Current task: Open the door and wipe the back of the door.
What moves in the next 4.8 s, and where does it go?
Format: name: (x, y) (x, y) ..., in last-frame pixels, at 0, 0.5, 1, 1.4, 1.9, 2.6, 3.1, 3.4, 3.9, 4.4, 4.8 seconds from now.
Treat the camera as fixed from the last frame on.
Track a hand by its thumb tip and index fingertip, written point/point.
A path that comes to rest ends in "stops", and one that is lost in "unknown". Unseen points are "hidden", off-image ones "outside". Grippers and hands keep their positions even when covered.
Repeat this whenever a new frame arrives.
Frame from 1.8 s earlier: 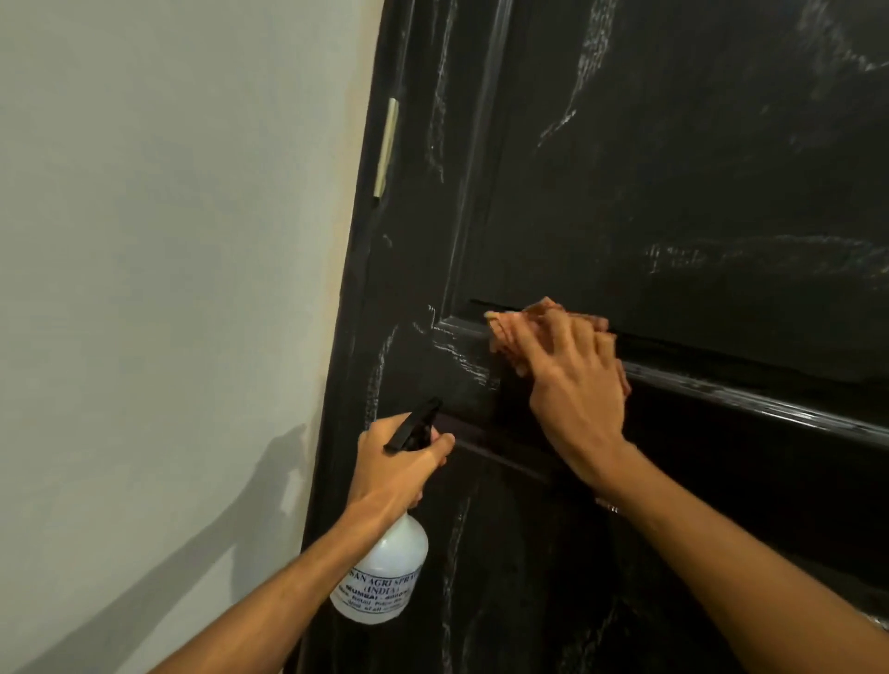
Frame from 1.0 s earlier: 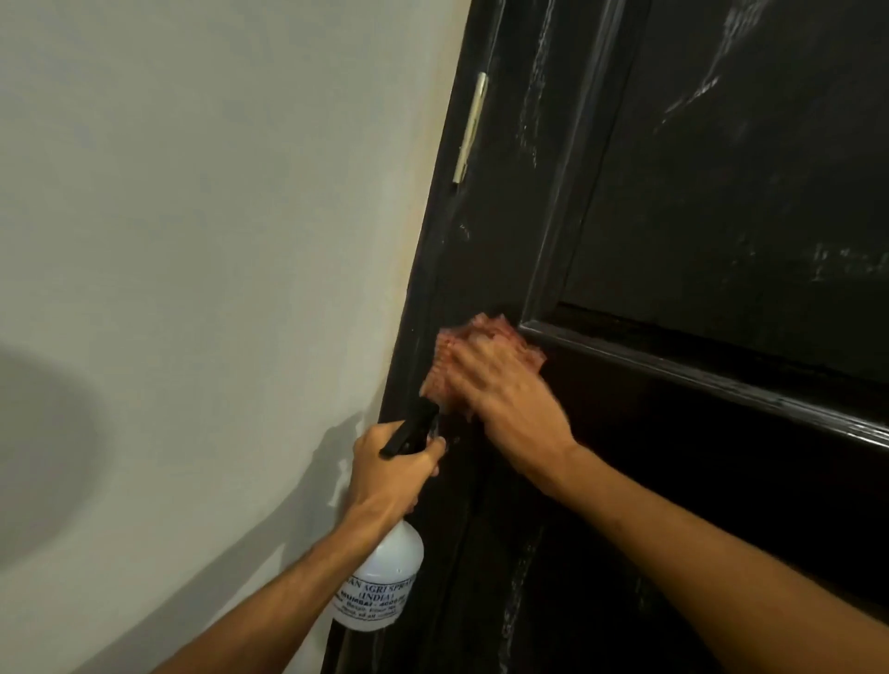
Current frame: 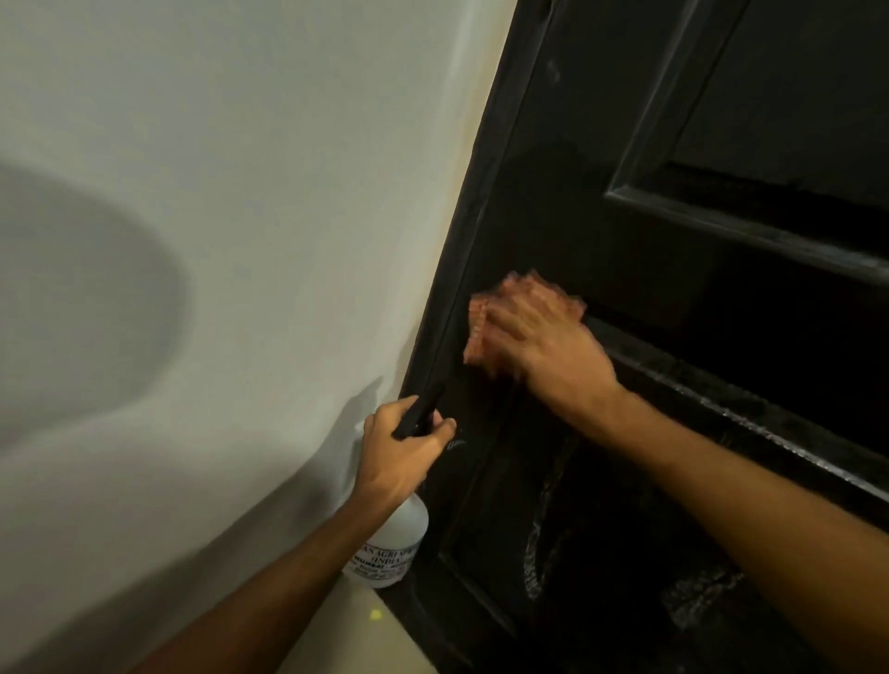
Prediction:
white spray bottle with black trigger: (393, 510) (371, 558) (364, 611) (355, 645) (322, 671) outside outside outside (325, 653) outside outside
red checkered cloth: (514, 320) (464, 316) (431, 486) (424, 484) (406, 531) (382, 600) (378, 573) (417, 563) (398, 540) (424, 552) (416, 611)
left hand: (448, 424)/(440, 431) (416, 477)/(405, 488) (409, 527)/(402, 537) (399, 555)/(396, 563) (370, 584)/(369, 587) (351, 601)/(349, 600) (356, 609)/(355, 599) (371, 616)/(370, 625) (367, 573)/(364, 582) (384, 629)/(375, 647) outside
right hand: (517, 352)/(487, 318) (465, 358)/(436, 326) (434, 514)/(404, 484) (430, 514)/(398, 486) (401, 560)/(382, 522) (382, 627)/(361, 601) (373, 598)/(359, 570) (420, 601)/(400, 561) (393, 569)/(372, 544) (419, 586)/(401, 550) (414, 640)/(394, 609)

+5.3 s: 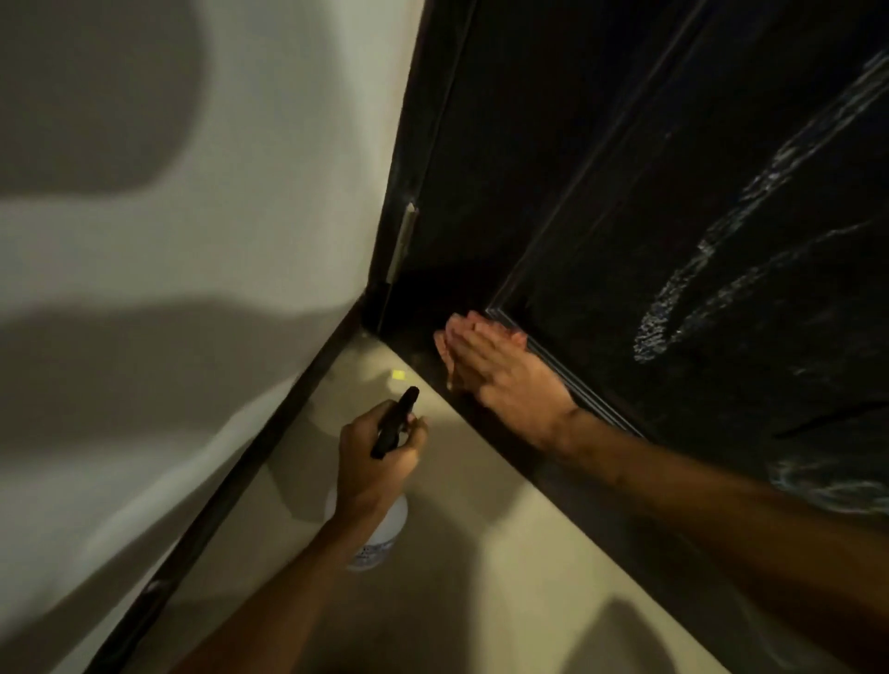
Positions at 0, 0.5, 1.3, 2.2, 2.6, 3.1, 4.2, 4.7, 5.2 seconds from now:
white spray bottle with black trigger: (371, 500) (401, 530) (503, 627) (450, 596) (483, 605) (481, 600) (461, 618) (409, 588) (484, 608)
red checkered cloth: (475, 346) (521, 410) (724, 509) (574, 506) (640, 543) (683, 524) (547, 471) (476, 402) (690, 529)
left hand: (416, 422)/(414, 432) (451, 445)/(448, 456) (579, 514)/(564, 507) (522, 512)/(512, 505) (554, 526)/(538, 517) (550, 526)/(533, 517) (520, 516)/(515, 504) (465, 483)/(462, 480) (553, 530)/(536, 517)
right hand: (483, 378)/(452, 336) (531, 443)/(507, 405) (734, 580)/(692, 512) (563, 534)/(538, 495) (621, 572)/(602, 535) (674, 548)/(655, 507) (535, 509)/(520, 471) (463, 447)/(452, 403) (680, 560)/(659, 514)

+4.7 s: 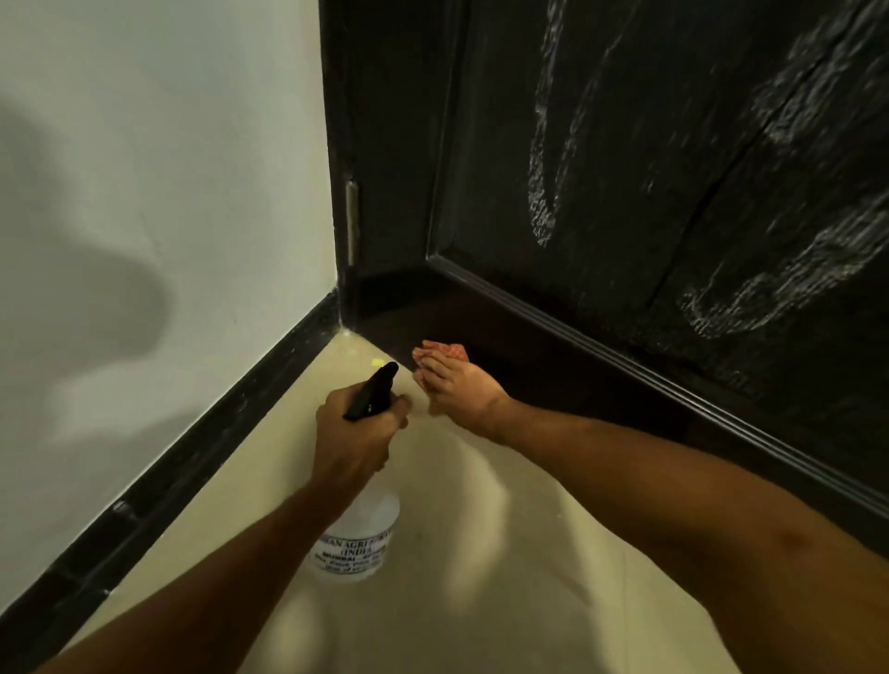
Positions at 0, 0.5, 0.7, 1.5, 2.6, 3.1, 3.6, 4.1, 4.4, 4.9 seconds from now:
white spray bottle with black trigger: (356, 497) (443, 529) (496, 539) (558, 591) (624, 635) (658, 656) outside outside outside (727, 667)
red checkered cloth: (439, 361) (644, 418) (671, 465) (693, 490) (791, 499) outside outside outside (880, 664) (850, 649)
left hand: (406, 393)/(403, 391) (505, 440)/(491, 436) (565, 449)/(558, 456) (650, 520)/(635, 529) (715, 565)/(694, 574) (759, 599)/(735, 610) outside/(866, 668) outside (874, 671)/outside (844, 633)/(840, 644)
right hand: (431, 405)/(417, 366) (643, 454)/(611, 410) (674, 497)/(634, 455) (684, 525)/(653, 479) (793, 541)/(753, 489) outside outside outside (879, 671)/outside (874, 636)/(839, 618)

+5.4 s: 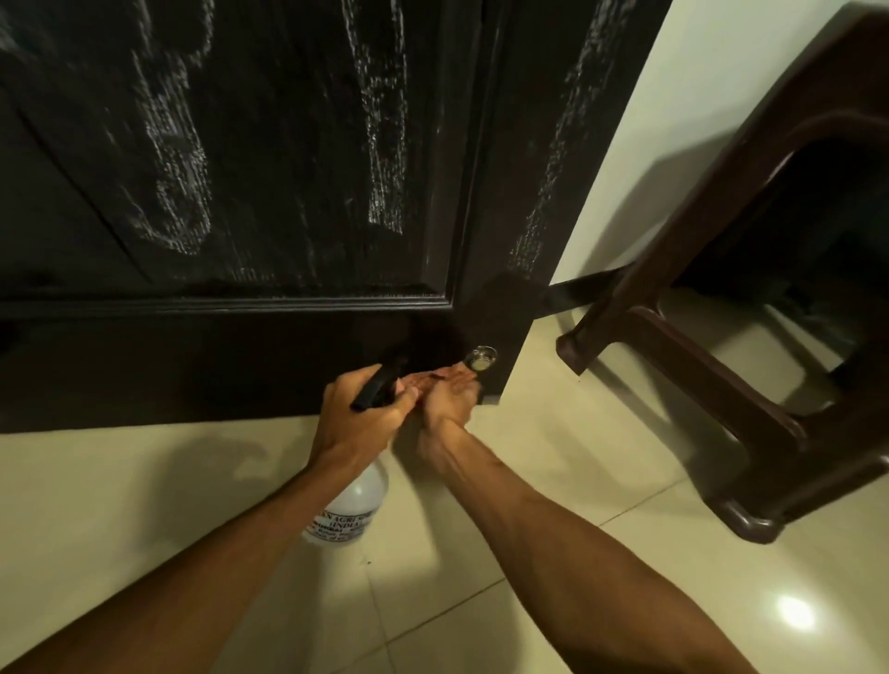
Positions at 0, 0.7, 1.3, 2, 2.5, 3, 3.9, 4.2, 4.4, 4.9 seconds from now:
white spray bottle with black trigger: (351, 475) (333, 463) (321, 451) (340, 428) (274, 447) (225, 445) outside outside outside outside
red checkered cloth: (442, 384) (505, 322) (427, 306) (447, 256) (412, 307) (377, 301) (104, 309) outside (30, 319) outside
left hand: (407, 393)/(397, 402) (395, 371)/(379, 387) (383, 354)/(371, 371) (390, 328)/(381, 341) (331, 335)/(316, 356) (278, 326)/(272, 347) outside outside outside outside
right hand: (445, 375)/(442, 376) (496, 331)/(525, 297) (444, 332)/(442, 300) (443, 300)/(457, 252) (417, 333)/(408, 305) (378, 326)/(373, 297) (140, 338)/(97, 288) (11, 353)/outside (84, 367)/(49, 329) outside

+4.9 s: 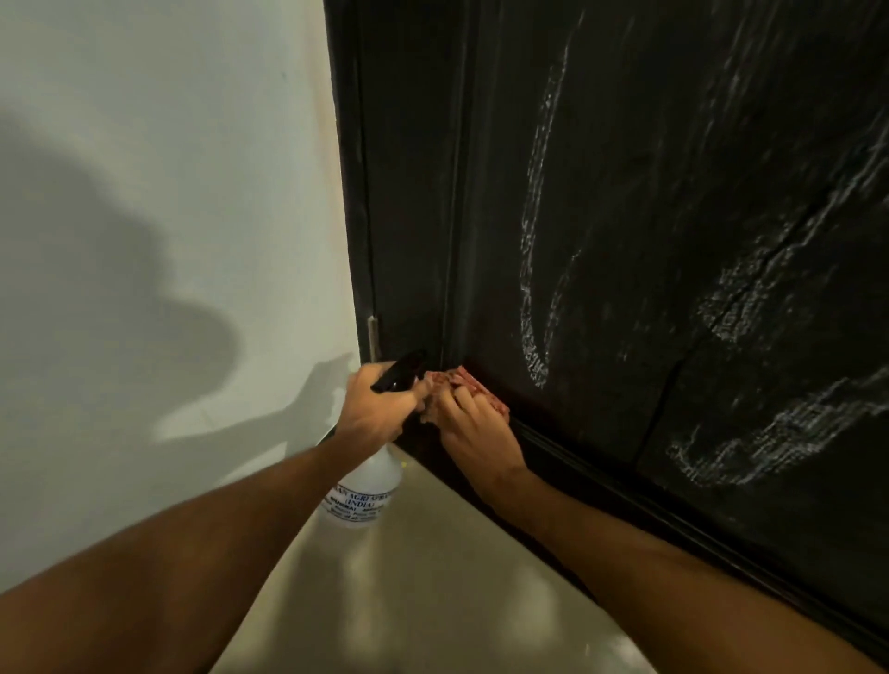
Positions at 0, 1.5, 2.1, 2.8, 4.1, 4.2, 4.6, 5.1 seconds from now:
white spray bottle with black trigger: (367, 461) (344, 395) (363, 346) (324, 221) (398, 103) (412, 98) (631, 107) outside
red checkered cloth: (463, 395) (463, 254) (458, 77) outside outside outside outside hidden
left hand: (425, 381)/(415, 383) (393, 297)/(391, 305) (412, 225)/(410, 238) (384, 69)/(380, 86) outside outside outside outside
right hand: (459, 435)/(452, 414) (459, 296)/(448, 273) (473, 148)/(441, 99) (496, 40)/outside outside outside outside unknown

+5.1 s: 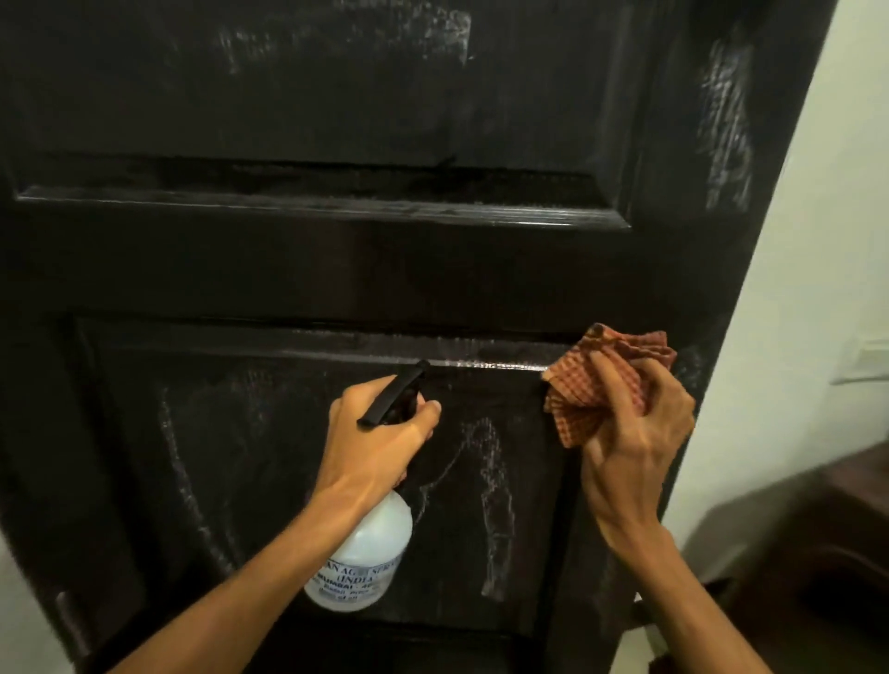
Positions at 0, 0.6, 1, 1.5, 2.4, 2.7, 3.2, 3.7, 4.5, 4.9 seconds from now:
white spray bottle with black trigger: (364, 514) (425, 495) (325, 490) (223, 522) (395, 513) (432, 510) (505, 481) (547, 489) (530, 607) (513, 627)
red checkered cloth: (604, 378) (606, 373) (477, 355) (318, 344) (559, 362) (576, 409) (664, 263) (710, 278) (596, 573) (614, 502)
left hand: (430, 403)/(425, 419) (483, 383)/(479, 406) (380, 373)/(370, 393) (282, 387)/(272, 406) (444, 404)/(442, 410) (484, 402)/(483, 415) (561, 374)/(558, 390) (605, 387)/(602, 399) (571, 520)/(571, 534) (559, 547)/(546, 564)
right hand: (604, 394)/(615, 352) (590, 400)/(604, 350) (457, 382)/(464, 333) (296, 378)/(282, 335) (552, 383)/(558, 342) (556, 427)/(575, 379) (640, 278)/(661, 223) (680, 300)/(713, 243) (572, 594)/(579, 550) (600, 509)/(616, 485)

